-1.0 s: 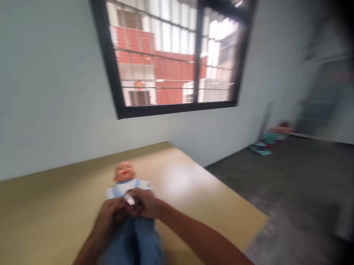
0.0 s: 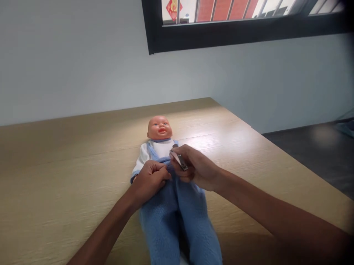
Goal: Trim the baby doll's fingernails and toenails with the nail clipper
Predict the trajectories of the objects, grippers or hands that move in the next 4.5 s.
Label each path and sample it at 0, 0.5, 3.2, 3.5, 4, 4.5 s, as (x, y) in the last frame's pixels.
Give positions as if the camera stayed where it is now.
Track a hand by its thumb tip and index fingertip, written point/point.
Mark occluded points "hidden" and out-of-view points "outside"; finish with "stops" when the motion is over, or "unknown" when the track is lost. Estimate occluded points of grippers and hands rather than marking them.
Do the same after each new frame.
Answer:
metal nail clipper: (180, 160) (171, 155) (173, 163) (174, 167) stops
left hand: (173, 172)/(157, 177) (172, 171)/(157, 178) (183, 174)/(165, 183) (184, 178)/(172, 187) (186, 183)/(174, 189) (185, 183)/(166, 191)
right hand: (171, 150)/(179, 161) (164, 157)/(174, 163) unknown

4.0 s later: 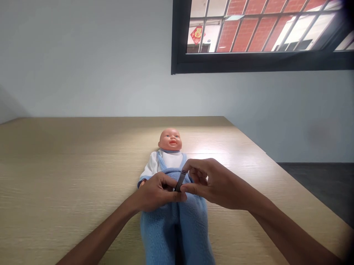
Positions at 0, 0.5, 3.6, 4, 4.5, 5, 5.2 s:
metal nail clipper: (180, 181) (180, 181) (183, 174) (183, 173) (179, 177) (176, 173) (176, 172)
left hand: (189, 198)/(177, 203) (189, 198)/(170, 202) unknown
right hand: (182, 187)/(185, 182) (177, 187)/(182, 181) (183, 182)/(178, 164) (182, 183)/(179, 167) (182, 184)/(183, 171) (180, 179)/(176, 167) (179, 176)/(175, 165)

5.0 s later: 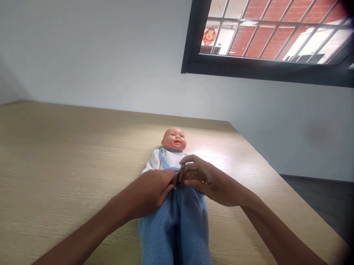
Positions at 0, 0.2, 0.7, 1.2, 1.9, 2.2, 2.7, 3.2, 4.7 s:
metal nail clipper: (181, 174) (181, 173) (184, 174) (183, 178) (188, 175) (192, 166) (182, 173) (181, 174) (199, 168)
left hand: (172, 183)/(171, 191) (172, 184)/(171, 191) (172, 185)/(171, 191) (171, 187)/(169, 193) (171, 186)/(169, 192) (171, 186)/(170, 192) (173, 185)/(172, 192) (173, 183)/(173, 190) (172, 183)/(167, 185)
right hand: (185, 180)/(182, 168) (185, 177)/(180, 165) (185, 174)/(189, 167) (189, 184)/(185, 175) (192, 176)/(191, 172) (195, 172)/(192, 162) (186, 178)/(178, 165) (185, 180)/(177, 167) (201, 174)/(198, 161)

